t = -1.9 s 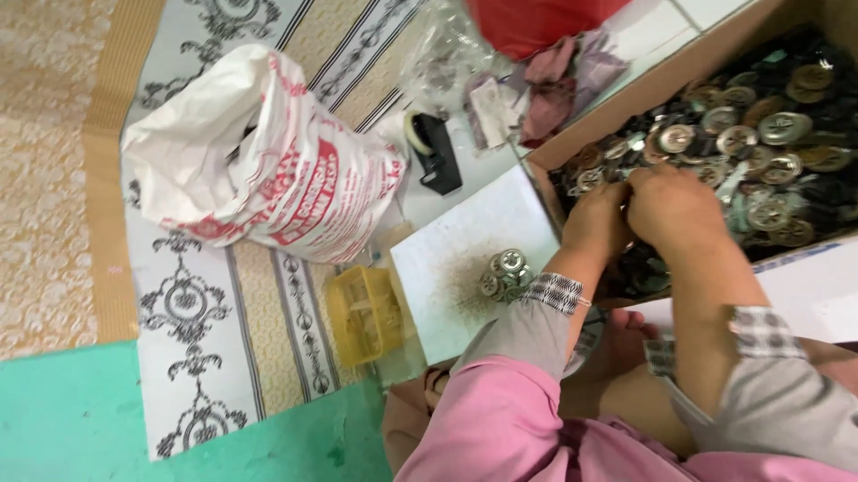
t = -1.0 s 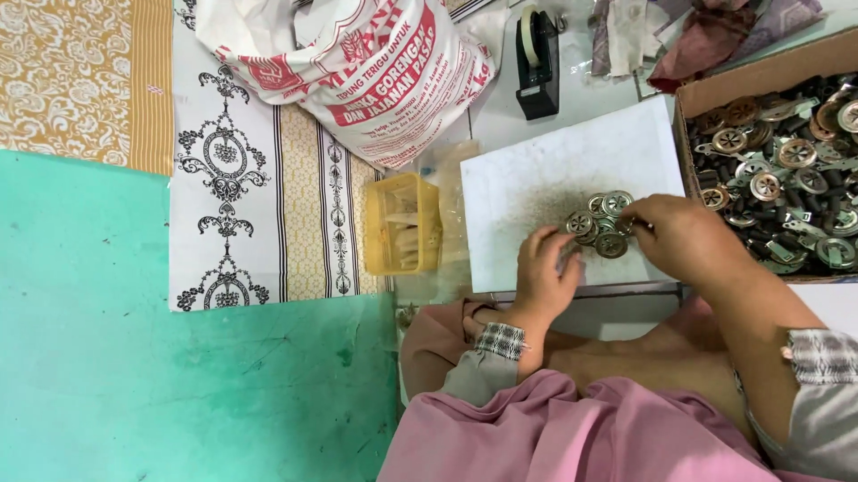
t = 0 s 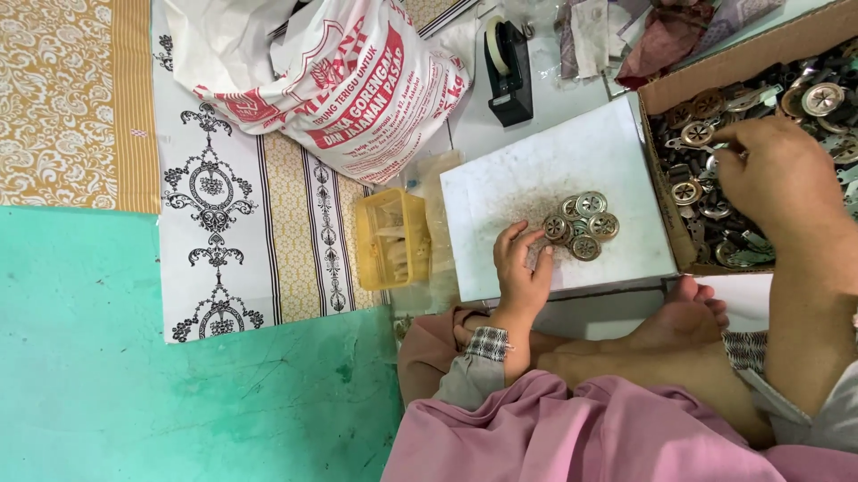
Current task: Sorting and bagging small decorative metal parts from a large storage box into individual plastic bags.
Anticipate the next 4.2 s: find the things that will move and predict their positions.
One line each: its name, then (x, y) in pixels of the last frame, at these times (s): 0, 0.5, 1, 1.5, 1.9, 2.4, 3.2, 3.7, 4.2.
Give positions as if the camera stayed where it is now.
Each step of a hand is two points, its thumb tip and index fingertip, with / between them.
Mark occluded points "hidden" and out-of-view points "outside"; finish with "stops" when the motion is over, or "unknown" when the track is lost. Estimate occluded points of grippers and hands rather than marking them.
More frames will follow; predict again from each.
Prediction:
round metal ornament: hidden hidden hidden hidden hidden hidden (668, 160) (646, 168) (586, 209)
left hand: (547, 249)/(542, 234) (592, 261)/(588, 245) (711, 274)/(714, 253) (726, 255)/(722, 243) (721, 259)/(723, 245) (721, 258)/(723, 243) (719, 258)/(723, 247) (714, 260)/(718, 251) (597, 210)/(586, 188)
right hand: (728, 151)/(721, 135) (747, 161)/(744, 145) (752, 179)/(735, 162) (742, 189)/(726, 168) (745, 177)/(724, 163) (727, 154)/(714, 138) (686, 158)/(669, 145) (666, 165)/(649, 158) (618, 202)/(598, 195)

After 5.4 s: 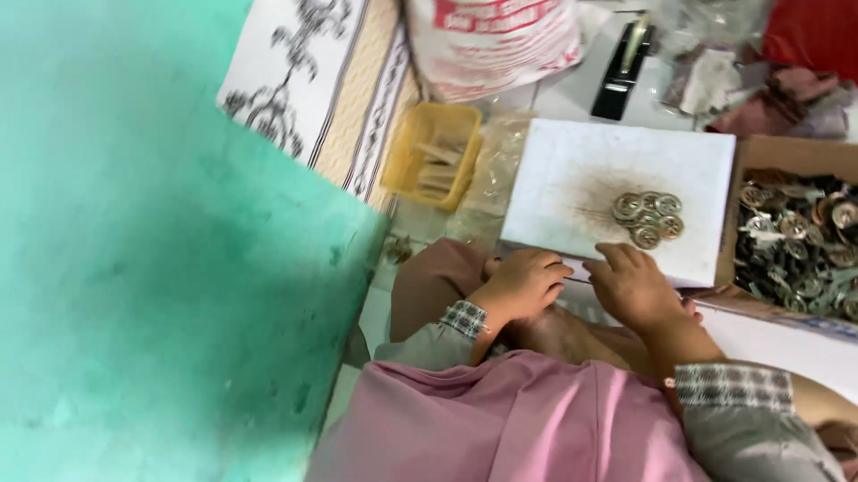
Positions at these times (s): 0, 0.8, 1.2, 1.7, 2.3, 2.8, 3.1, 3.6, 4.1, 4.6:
small clear plastic bag: hidden hidden hidden hidden (596, 286) (609, 295) (617, 306) (651, 306) (621, 308) (601, 303)
left hand: (563, 282)/(565, 274) (485, 222)/(486, 205) (491, 226)/(486, 227) (473, 206)/(476, 210) (544, 308)/(544, 308) (573, 295)/(577, 295) (587, 307)/(597, 306) (578, 303)/(587, 275) (600, 283)/(612, 258) (586, 275)/(595, 256)
right hand: (596, 276)/(595, 268) (573, 300)/(568, 292) (572, 301)/(571, 295) (568, 300)/(568, 296) (634, 284)/(644, 249) (684, 289)/(701, 265) (675, 286)/(676, 245) (746, 281)/(759, 260) (653, 323)/(638, 323) (629, 307)/(629, 313)

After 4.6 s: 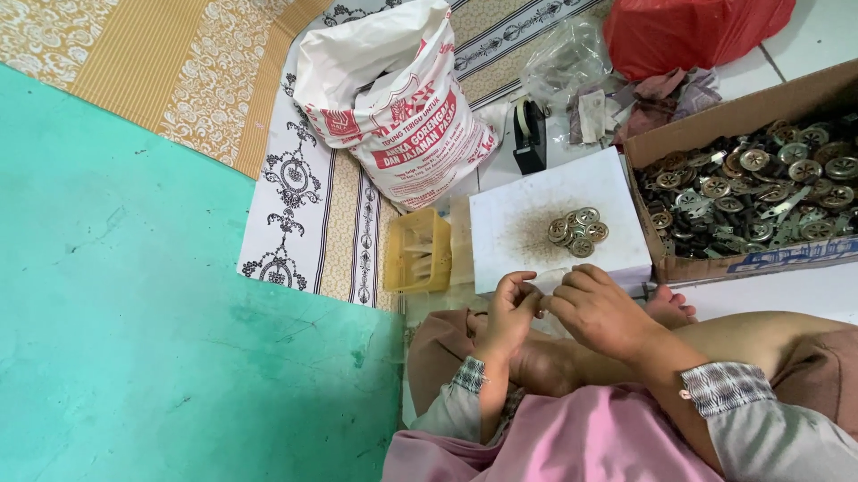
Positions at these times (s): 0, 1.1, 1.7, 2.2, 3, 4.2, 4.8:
small clear plastic bag: (546, 311) (592, 289) (594, 291) (595, 294) (598, 291) (578, 271) (565, 265)
dark brass round metal ornament: (581, 246) hidden hidden hidden (578, 252) (566, 235) (563, 246)
left hand: (537, 294)/(535, 276) (574, 271)/(588, 268) (580, 281)/(593, 284) (581, 285)/(589, 288) (580, 287)/(590, 290) (568, 262)/(581, 255) (557, 259)/(572, 248)
right hand: (551, 302)/(557, 308) (583, 239)/(568, 220) (573, 244)/(563, 221) (570, 245)/(559, 230) (580, 234)/(573, 219) (576, 228)/(565, 222) (574, 239)/(557, 236)

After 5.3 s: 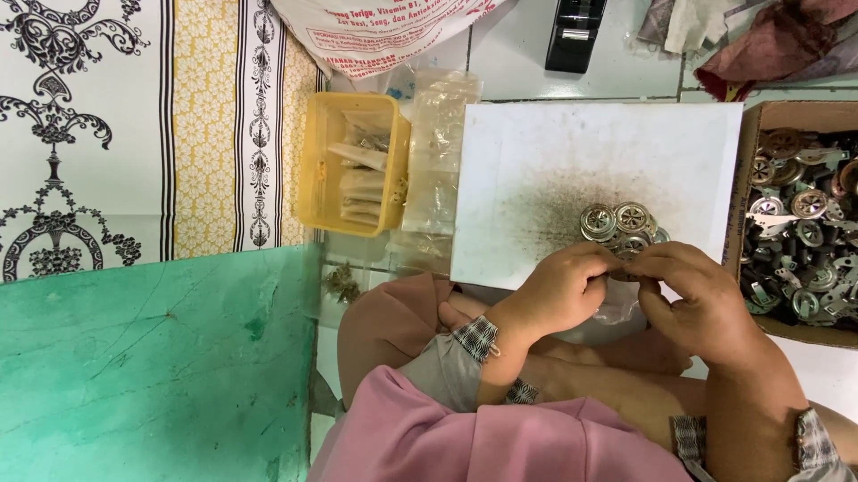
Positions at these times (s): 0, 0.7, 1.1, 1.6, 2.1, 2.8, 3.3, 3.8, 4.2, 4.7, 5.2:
small clear plastic bag: (617, 303) (613, 304) (610, 301) (605, 302) (599, 302) (595, 302) (592, 302) (609, 300) (617, 315) (611, 325) (612, 327)
left hand: (597, 276)/(628, 266) (598, 270)/(631, 258) (603, 271)/(629, 258) (601, 263)/(622, 254) (606, 267)/(624, 257) (608, 267)/(622, 259) (597, 257)/(610, 250) (594, 268)/(606, 271) (603, 285)/(616, 295) (607, 290)/(629, 292) (612, 291)/(631, 290)
right hand: (647, 279)/(630, 267) (648, 286)/(635, 278) (642, 290)/(631, 278) (625, 292)/(623, 275) (605, 300)/(608, 287) (610, 300)/(588, 303) (603, 315)/(602, 293) (609, 329)/(630, 312) (639, 255)/(653, 217) (623, 269)/(635, 229) (639, 257)/(637, 228)

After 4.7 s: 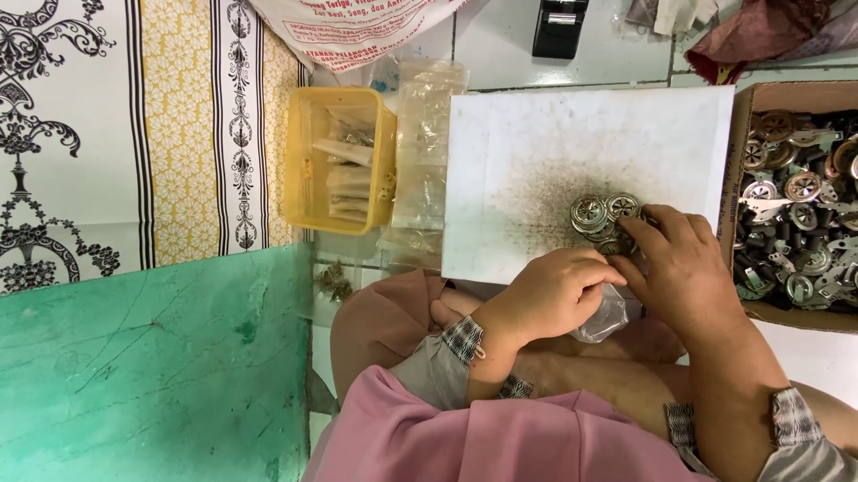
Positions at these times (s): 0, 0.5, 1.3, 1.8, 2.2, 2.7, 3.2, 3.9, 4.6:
small clear plastic bag: (603, 316) (604, 318) (604, 323) (603, 330) (602, 331) (603, 331) (604, 336) (603, 341) (598, 346)
left hand: (599, 282)/(621, 283) (604, 282)/(623, 281) (614, 289)/(629, 286) (619, 301)/(632, 294) (620, 301)/(632, 294) (620, 301)/(631, 294) (623, 307)/(630, 295) (623, 316)/(630, 301) (621, 319)/(628, 302)
right hand: (615, 258)/(626, 217) (631, 246)/(628, 217) (626, 244)/(630, 217) (629, 243)/(629, 217) (626, 245)/(628, 218) stops

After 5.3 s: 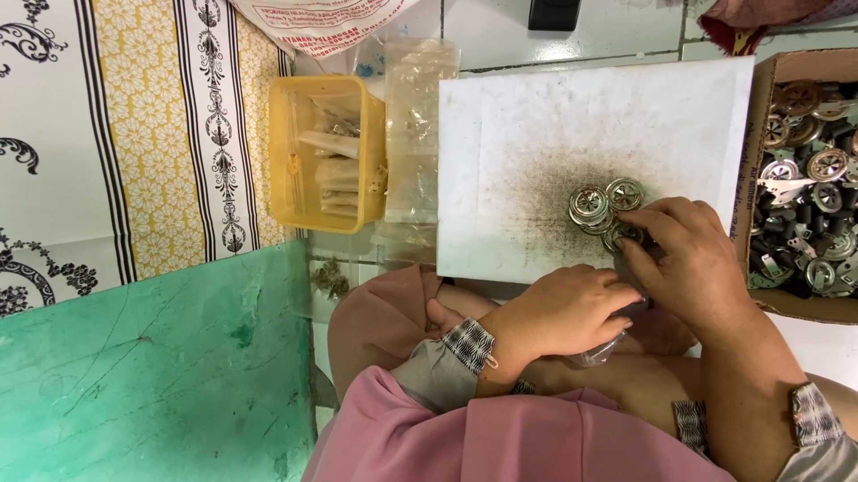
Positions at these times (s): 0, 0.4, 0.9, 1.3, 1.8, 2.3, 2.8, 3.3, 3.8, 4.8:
small clear plastic bag: (598, 349) (598, 348) (599, 329) (594, 321) (591, 322) (590, 310) (564, 317) (555, 331) (549, 353) (530, 263)
bronze-toned round metal ornament: (633, 234) (631, 233) (630, 234) (630, 230) (626, 242) (606, 263) (568, 290) hidden hidden hidden
left hand: (628, 322)/(634, 304) (628, 323)/(636, 302) (622, 287)/(623, 281) (606, 270)/(607, 242) (601, 305)/(584, 275) (561, 273)/(587, 264) (560, 266)/(568, 254) (552, 309)/(560, 316) (541, 348)/(553, 338) (494, 274)/(499, 274)
right hand: (627, 242)/(626, 214) (626, 243)/(625, 213) (623, 244)/(623, 212) (625, 244)/(635, 211) (628, 250)/(622, 228) (622, 270)/(619, 250) (581, 312)/(578, 296) (559, 349)/(569, 333) (648, 369)/(606, 342) (623, 218)/(627, 192)

